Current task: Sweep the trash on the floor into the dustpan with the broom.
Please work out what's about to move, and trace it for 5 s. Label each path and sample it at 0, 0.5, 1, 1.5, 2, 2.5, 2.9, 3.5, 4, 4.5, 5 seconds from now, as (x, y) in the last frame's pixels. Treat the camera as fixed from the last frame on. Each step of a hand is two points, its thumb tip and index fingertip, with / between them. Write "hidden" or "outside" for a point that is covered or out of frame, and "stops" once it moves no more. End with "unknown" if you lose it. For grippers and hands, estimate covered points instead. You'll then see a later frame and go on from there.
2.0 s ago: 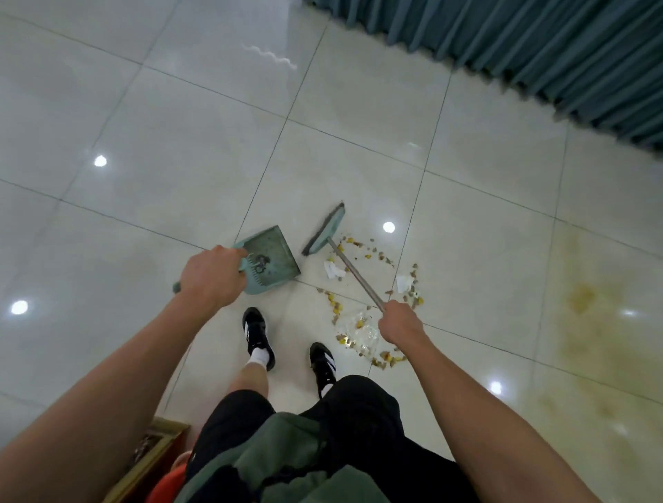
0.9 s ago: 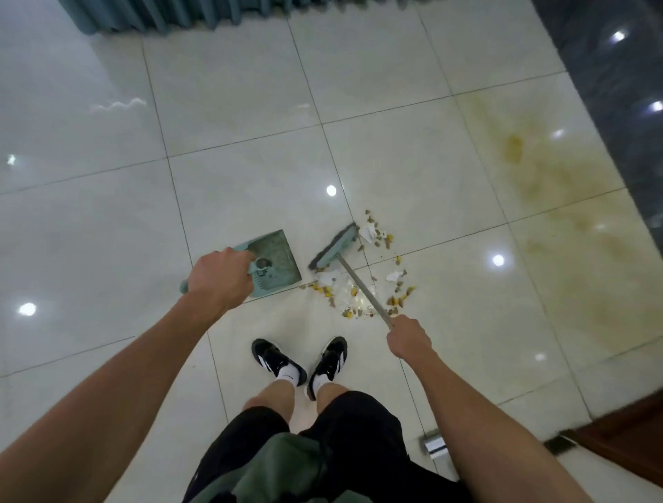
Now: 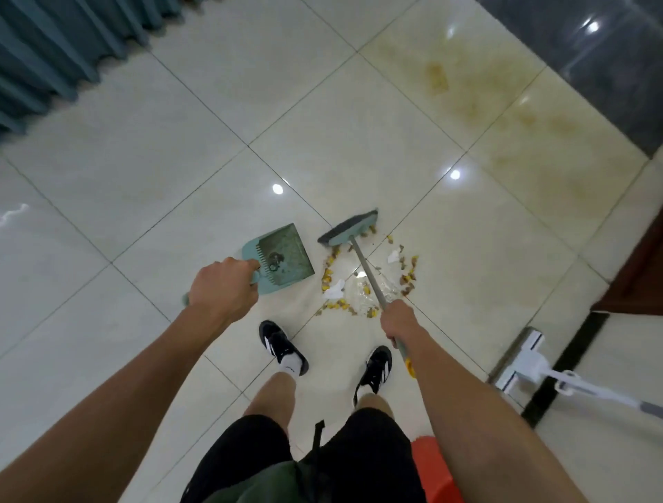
teal long-handled dustpan: (278, 258) (291, 296) (301, 277) (334, 221) (341, 219) (347, 226) (345, 230) (285, 263) (247, 276) (205, 268) (227, 283)
teal broom with metal handle: (358, 252) (360, 319) (389, 290) (391, 248) (374, 284) (410, 290) (374, 306) (366, 313) (328, 323) (303, 260) (309, 292)
pile of peel, tissue and plastic scraps: (365, 280) (375, 293) (371, 289) (368, 284) (362, 291) (362, 291) (347, 299) (349, 302) stops
left hand: (250, 275)/(255, 271) (258, 311)/(267, 302) (267, 284)/(275, 275) (299, 223)/(302, 225) (314, 218)/(320, 218) (316, 232)/(320, 232) (313, 241)/(318, 240) (232, 271)/(241, 268) (197, 278)/(207, 276) (155, 277)/(166, 276) (183, 287)/(192, 286)
right hand: (388, 320)/(388, 320) (387, 398)/(381, 398) (405, 378)/(400, 361) (385, 308)/(383, 306) (349, 367)/(349, 357) (379, 348)/(381, 340) (327, 367)/(326, 364) (345, 391)/(344, 374) (307, 406)/(308, 401) (293, 362)/(297, 349) (312, 375)/(316, 372)

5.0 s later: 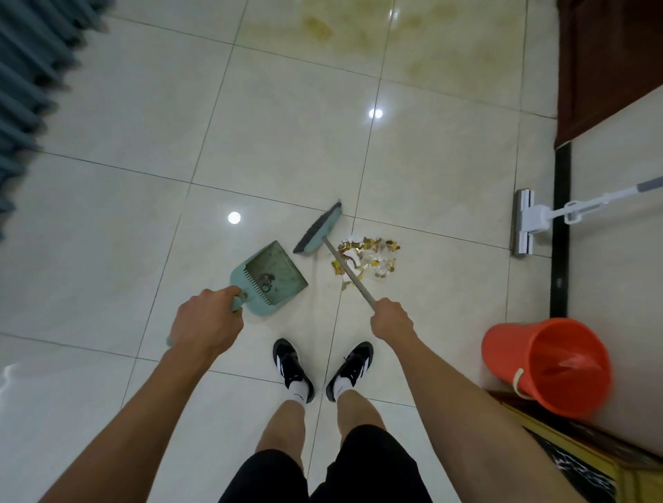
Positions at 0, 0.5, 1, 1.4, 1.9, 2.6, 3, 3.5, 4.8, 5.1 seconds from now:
teal long-handled dustpan: (268, 279) (327, 281) (344, 283) (338, 272) (319, 268) (295, 286) (287, 287) (280, 276) (260, 286) (254, 288)
teal broom with metal handle: (336, 254) (398, 249) (442, 253) (428, 271) (365, 285) (319, 295) (343, 274) (357, 259) (309, 272) (309, 266)
pile of peel, tissue and plastic scraps: (367, 258) (367, 258) (367, 258) (367, 260) (335, 269) (323, 265) (314, 272) (313, 268) (286, 274) (280, 278)
left hand: (234, 303)/(240, 300) (289, 296)/(292, 299) (310, 290)/(313, 294) (315, 288)/(319, 286) (299, 286)/(302, 283) (271, 291)/(275, 289) (248, 294)/(251, 295) (238, 288)/(239, 289) (215, 302)/(218, 300) (201, 315)/(204, 314)
right hand: (382, 316)/(383, 313) (443, 365)/(441, 363) (465, 353)/(463, 348) (440, 340)/(441, 335) (396, 365)/(390, 357) (374, 383)/(364, 370) (396, 364)/(394, 342) (393, 324)/(392, 320) (376, 358)/(370, 339) (362, 347)/(356, 336)

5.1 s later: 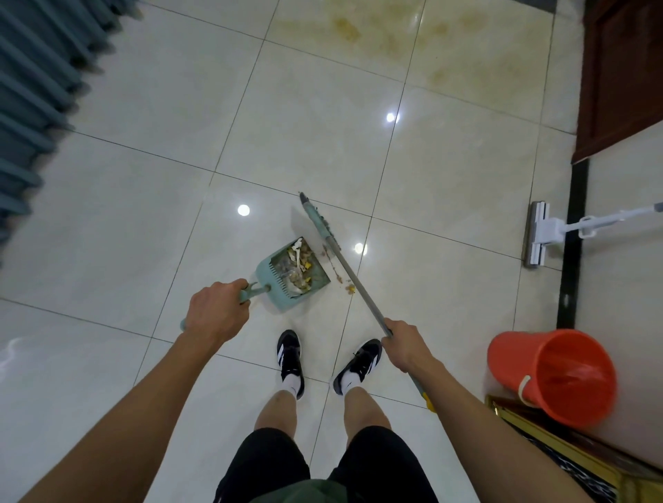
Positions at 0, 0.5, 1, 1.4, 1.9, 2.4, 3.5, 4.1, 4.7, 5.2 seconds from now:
teal long-handled dustpan: (291, 274) (288, 276) (286, 277) (286, 277) (277, 278) (291, 293) (309, 298) (279, 295) (268, 289) (254, 295)
teal broom with metal handle: (341, 258) (318, 278) (319, 276) (328, 254) (325, 249) (350, 296) (369, 310) (319, 300) (322, 306) (329, 304)
pile of peel, tissue and plastic scraps: (299, 270) (297, 274) (292, 275) (290, 276) (280, 275) (293, 291) (311, 298) (280, 292) (269, 288) (256, 293)
left hand: (242, 295)/(243, 295) (253, 295)/(254, 292) (249, 296)/(252, 294) (237, 313)/(244, 306) (232, 302)/(236, 299) (251, 298)/(258, 291) (269, 294)/(274, 292) (235, 293)/(241, 291) (235, 293)/(240, 290) (210, 295)/(216, 293)
right hand: (389, 339)/(382, 328) (366, 346)/(359, 342) (378, 357)/(368, 351) (387, 349)/(377, 333) (350, 317)/(349, 308) (371, 374)/(368, 362) (372, 408)/(370, 400) (360, 425)/(355, 401) (334, 404)/(335, 398) (367, 427)/(363, 404)

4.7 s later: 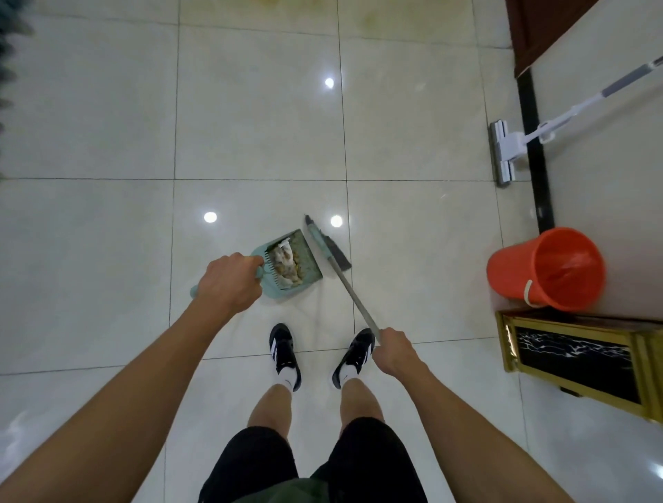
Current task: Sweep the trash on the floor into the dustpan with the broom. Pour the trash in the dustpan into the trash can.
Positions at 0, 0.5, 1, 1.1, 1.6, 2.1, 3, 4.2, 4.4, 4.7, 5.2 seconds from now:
teal long-handled dustpan: (286, 264) (274, 273) (259, 282) (256, 286) (240, 294) (235, 296) (458, 242) outside outside outside outside
teal broom with metal handle: (338, 269) (344, 264) (311, 287) (297, 290) (322, 262) (281, 283) (536, 257) outside outside outside outside
pile of peel, tissue and plastic scraps: (286, 263) (275, 271) (259, 280) (257, 282) (241, 292) (234, 293) (462, 239) outside outside outside outside
left hand: (255, 277)/(258, 273) (232, 286)/(236, 283) (220, 295)/(224, 288) (221, 295)/(226, 289) (196, 307)/(204, 301) (190, 303)/(196, 300) (403, 222)/(406, 228) outside outside outside outside
right hand: (380, 352)/(377, 347) (416, 361)/(405, 343) (369, 361)/(360, 355) (366, 366)/(355, 357) (368, 346)/(369, 337) (361, 364)/(347, 359) (541, 390)/(527, 365) (653, 435)/(652, 414) outside/(661, 415) outside outside

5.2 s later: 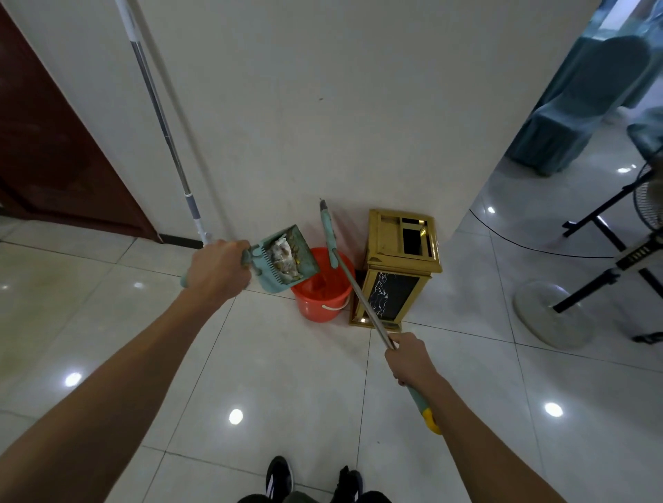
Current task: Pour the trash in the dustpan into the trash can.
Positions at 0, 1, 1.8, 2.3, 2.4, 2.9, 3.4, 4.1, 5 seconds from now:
teal long-handled dustpan: (283, 259) (286, 251) (298, 258) (295, 257) (295, 256) (298, 254) (300, 250) (300, 241) (290, 237)
teal broom with metal handle: (343, 267) (336, 272) (346, 272) (340, 273) (340, 275) (341, 282) (343, 280) (343, 279) (329, 274)
pile of peel, tissue and plastic scraps: (285, 257) (287, 249) (299, 257) (295, 257) (296, 256) (303, 254) (308, 254) (309, 249) (301, 251)
left hand: (238, 267)/(242, 258) (248, 246)/(251, 243) (266, 248)/(269, 243) (270, 259)/(274, 253) (271, 263)/(276, 256) (281, 284)/(290, 278) (288, 277)/(297, 269) (291, 269)/(295, 267) (273, 267)/(281, 261)
right hand: (391, 352)/(390, 337) (380, 347)/(375, 341) (382, 347)/(380, 344) (375, 343)/(374, 340) (375, 345)/(374, 340) (377, 355)/(374, 352) (376, 355)/(372, 353) (374, 352)/(370, 349) (361, 349)/(356, 344)

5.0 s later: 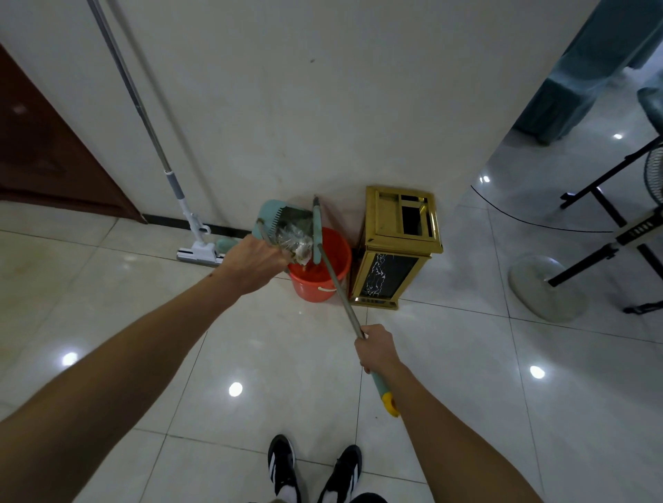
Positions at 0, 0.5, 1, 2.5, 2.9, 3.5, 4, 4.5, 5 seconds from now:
teal long-handled dustpan: (284, 228) (284, 230) (289, 226) (314, 242) (322, 245) (317, 237) (312, 234) (306, 245) (253, 288)
teal broom with metal handle: (327, 263) (334, 268) (339, 256) (314, 208) (315, 209) (302, 219) (303, 222) (307, 219) (277, 246)
pile of peel, tissue and plastic scraps: (297, 244) (302, 255) (306, 259) (318, 262) (325, 270) hidden hidden hidden (327, 289)
left hand: (267, 263)/(276, 256) (274, 256)/(282, 247) (285, 261)/(292, 254) (303, 289)/(303, 283) (301, 279)/(302, 278) (300, 268)/(301, 269) (273, 275)/(285, 276) (268, 255)/(271, 243) (198, 300)/(202, 297)
right hand: (364, 343)/(357, 337) (365, 349)/(362, 344) (373, 344)/(367, 337) (374, 320)/(366, 313) (373, 320)/(366, 317) (367, 322)/(357, 311) (367, 329)/(360, 310) (368, 336)/(359, 321) (340, 336)/(334, 322)

